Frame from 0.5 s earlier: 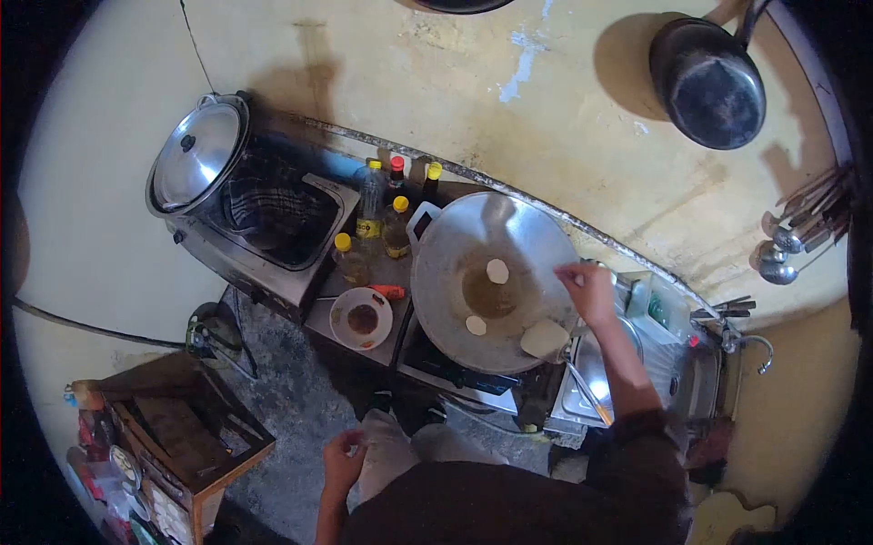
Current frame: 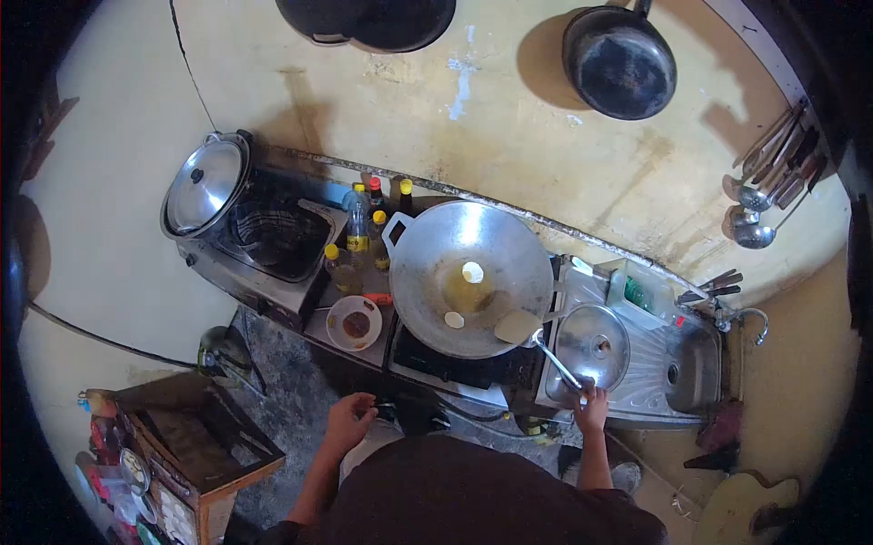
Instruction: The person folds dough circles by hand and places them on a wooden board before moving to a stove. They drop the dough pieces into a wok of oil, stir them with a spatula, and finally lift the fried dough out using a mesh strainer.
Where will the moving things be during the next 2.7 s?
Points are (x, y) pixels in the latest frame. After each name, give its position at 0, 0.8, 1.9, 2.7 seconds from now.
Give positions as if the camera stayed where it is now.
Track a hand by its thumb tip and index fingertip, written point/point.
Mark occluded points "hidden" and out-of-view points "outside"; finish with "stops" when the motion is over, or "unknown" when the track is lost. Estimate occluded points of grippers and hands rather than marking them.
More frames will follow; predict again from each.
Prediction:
metal spatula with orange handle: (546, 350) (510, 358) (548, 358) (548, 354)
small white dough piece: (454, 320) (455, 317) (461, 301) (461, 301)
left hand: (374, 412)/(371, 400) (401, 433)/(396, 421) (409, 435)/(404, 423) (347, 468)/(343, 455)
right hand: (578, 399)/(589, 384) (564, 412)/(572, 406) (590, 409)/(595, 400) (538, 427)/(559, 415)

